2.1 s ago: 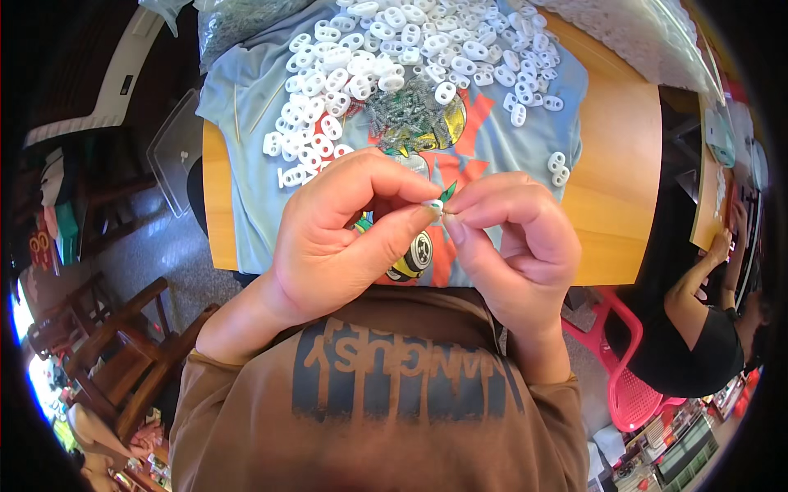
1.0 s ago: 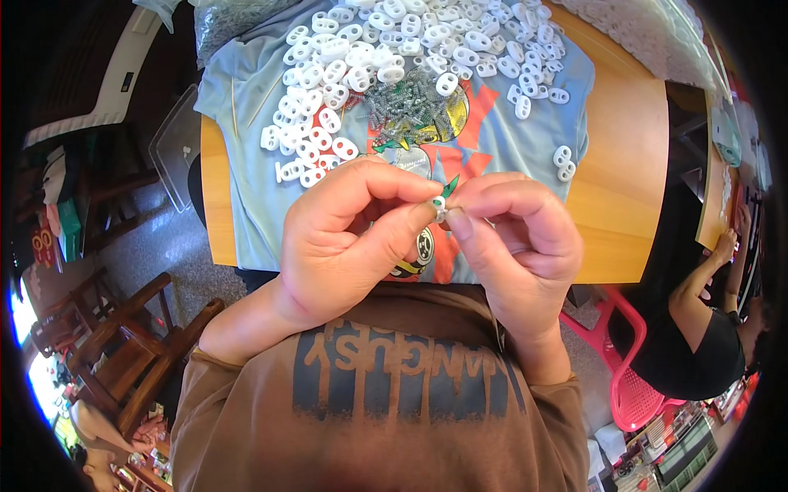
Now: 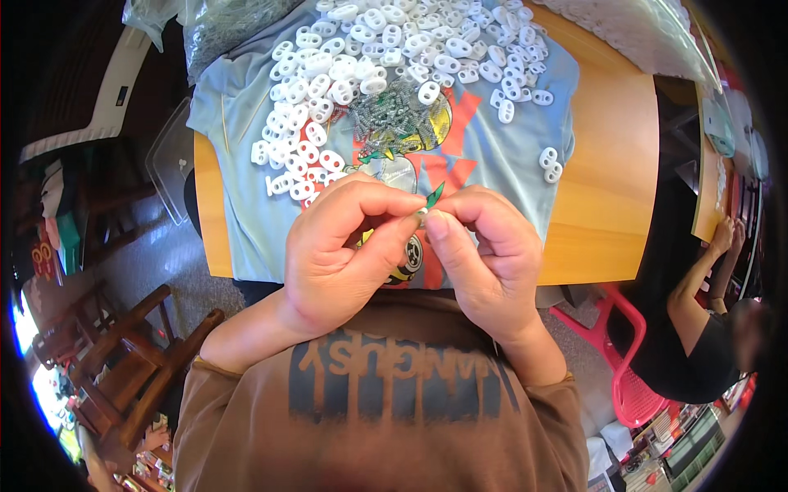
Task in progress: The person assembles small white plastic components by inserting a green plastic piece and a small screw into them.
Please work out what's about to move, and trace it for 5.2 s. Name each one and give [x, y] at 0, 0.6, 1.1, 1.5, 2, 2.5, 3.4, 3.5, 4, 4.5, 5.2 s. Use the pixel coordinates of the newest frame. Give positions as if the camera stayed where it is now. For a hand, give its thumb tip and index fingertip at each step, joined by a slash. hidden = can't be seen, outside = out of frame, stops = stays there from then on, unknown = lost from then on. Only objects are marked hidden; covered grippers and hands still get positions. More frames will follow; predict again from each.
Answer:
small white plastic two-hole insert: [421, 215] [399, 194] [390, 194] [382, 193] [385, 197] [393, 200] [415, 205] [418, 207] [424, 212] [423, 216] [424, 221]
small metal spring: hidden hidden hidden hidden hidden hidden [448, 206] [443, 214] [433, 216] [429, 217] [433, 224]
left hand: [405, 222]/[410, 207] [387, 197]/[393, 177] unknown
right hand: [433, 217]/[436, 217] [497, 142]/[510, 136] [509, 111]/[518, 106] [499, 145]/[503, 138] [453, 172]/[452, 162] [456, 172]/[466, 165] [458, 206]/[468, 188] [455, 218]/[467, 190] [446, 221]/[455, 198] [444, 217]/[450, 199] [445, 232]/[456, 206]

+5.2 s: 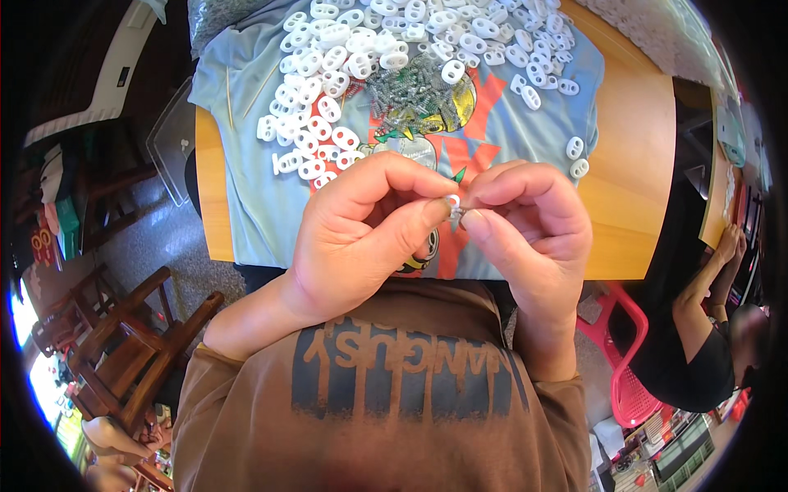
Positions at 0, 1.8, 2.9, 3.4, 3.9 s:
small white plastic two-hole insert: [452, 207] [434, 197] [441, 192] stops
white oval plastic shell: [531, 97] [547, 116] [467, 199] [487, 189] [480, 196]
small metal spring: [461, 210] [450, 197] [455, 193] stops
left hand: [435, 209]/[447, 189] [418, 195]/[425, 174] [418, 184]/[431, 163] [425, 196]/[429, 172] [427, 197]/[431, 172]
right hand: [473, 220]/[486, 193] [554, 120]/[547, 110] [489, 209]/[466, 163] [508, 202]/[488, 162] [480, 213]/[495, 175]

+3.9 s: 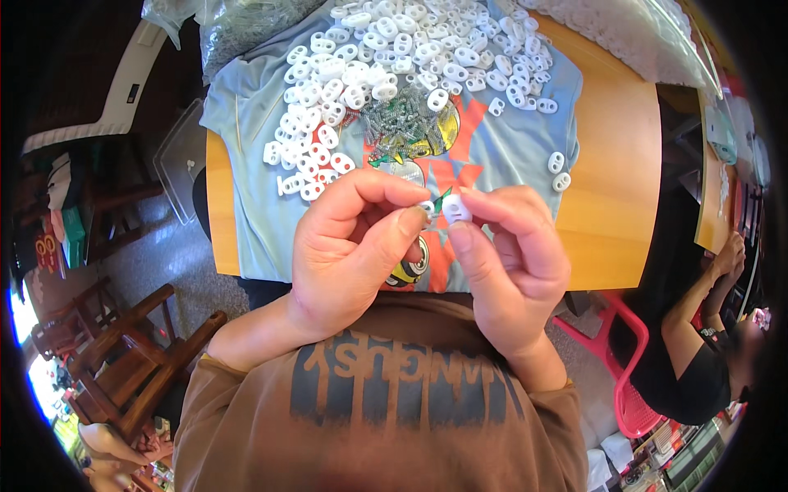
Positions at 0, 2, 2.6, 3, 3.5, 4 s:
small white plastic two-hole insert: [426, 210] [450, 250] [457, 262] [453, 260] [447, 253] [450, 269]
white oval plastic shell: [456, 210] [464, 238] [473, 252] [464, 253] [453, 247] [457, 259]
left hand: [410, 213]/[413, 191] [427, 262]/[438, 193] [431, 269]/[452, 220] [432, 271]/[444, 231] [426, 266]/[433, 229] [430, 281]/[434, 232]
right hand: [458, 226]/[470, 191] [449, 268]/[463, 206] [453, 273]/[466, 213] [450, 271]/[460, 221] [448, 267]/[453, 222] [444, 291]/[450, 230]

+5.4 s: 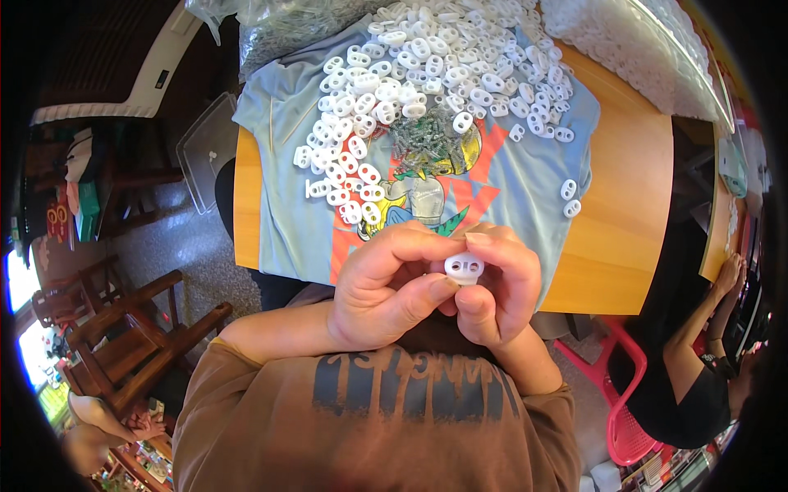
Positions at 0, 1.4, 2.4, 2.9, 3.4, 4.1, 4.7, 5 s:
small white plastic two-hole insert: [462, 278] [479, 150] hidden hidden hidden hidden hidden hidden
white oval plastic shell: [464, 266] [483, 141] hidden hidden hidden hidden hidden hidden
small metal spring: hidden hidden hidden hidden [515, 192] [528, 231] [537, 219] [534, 216]
left hand: [443, 283]/[457, 247] [468, 117]/[475, 112] [446, 143]/[461, 131] [461, 160]/[472, 149] [503, 180]/[492, 177] [524, 202]/[521, 198] [515, 134]/[511, 122] [516, 135]/[513, 125]
right hand: [454, 292]/[471, 235] [501, 263]/[516, 233] [530, 253]/[536, 239] [514, 243]/[525, 229] [511, 221]/[520, 209] [523, 239]/[524, 229] [533, 227]/[536, 217] [532, 223]/[532, 214]

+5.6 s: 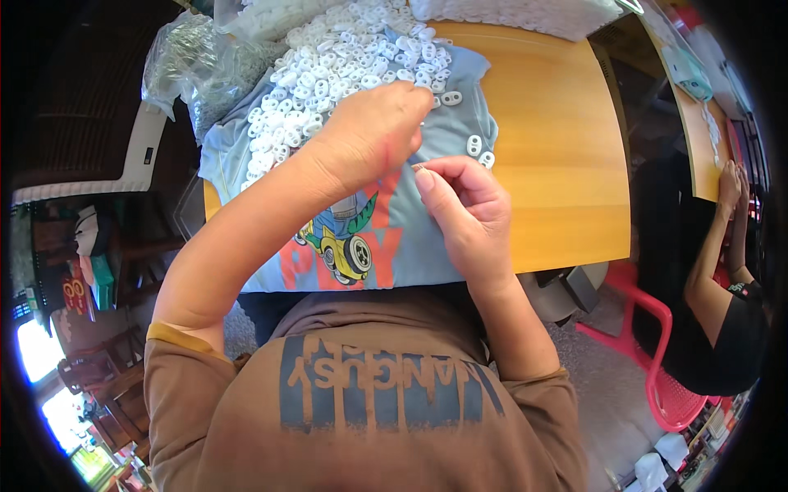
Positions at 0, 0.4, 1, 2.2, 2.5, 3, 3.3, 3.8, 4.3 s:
small metal spring: [419, 169] [405, 196] [351, 234] [351, 227] [347, 233] hidden hidden hidden hidden
small white plastic two-hole insert: [403, 154] [395, 183] [340, 225] [348, 222] [350, 230] [346, 228] [350, 231] [343, 227] [361, 226]
left hand: [411, 120]/[409, 112] [379, 180]/[391, 169] [312, 225]/[321, 206] [322, 224]/[331, 207] [324, 234]/[333, 216] [341, 229]/[342, 219] [342, 233]/[343, 222] [338, 230]/[336, 221] [340, 225]/[342, 216]
right hand: [425, 176]/[421, 173] [412, 204]/[407, 200] [350, 241]/[348, 228] [355, 230]/[352, 222] [353, 233]/[351, 225] [363, 229]/[370, 225] [367, 236]/[374, 233] [354, 228]/[364, 228] [358, 233]/[362, 221]

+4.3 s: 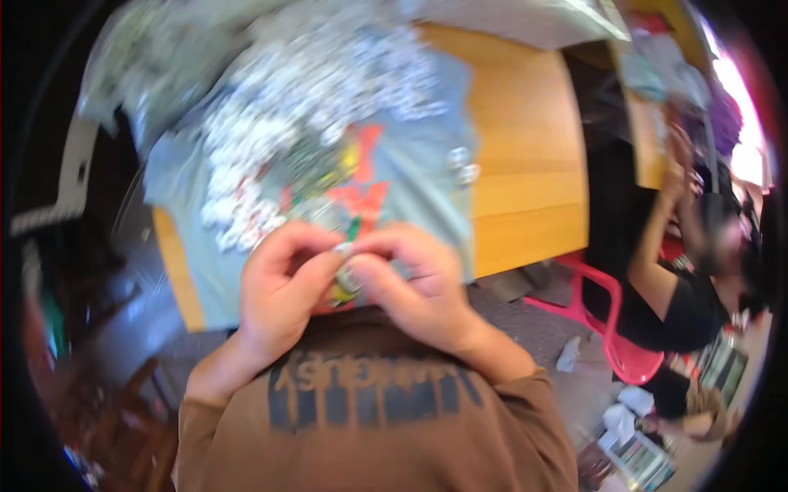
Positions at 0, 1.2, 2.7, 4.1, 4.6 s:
small white plastic two-hole insert: [343, 248] [332, 250] hidden [346, 267] [332, 298]
left hand: [325, 252]/[325, 242] [326, 256]/[329, 248] [329, 301]/[335, 285] [342, 269]/[347, 252] [330, 304]/[332, 280]
right hand: [353, 263]/[355, 249] [371, 296]/[379, 284] [368, 337]/[372, 316] [623, 435]/[623, 437] [631, 423]/[630, 423]

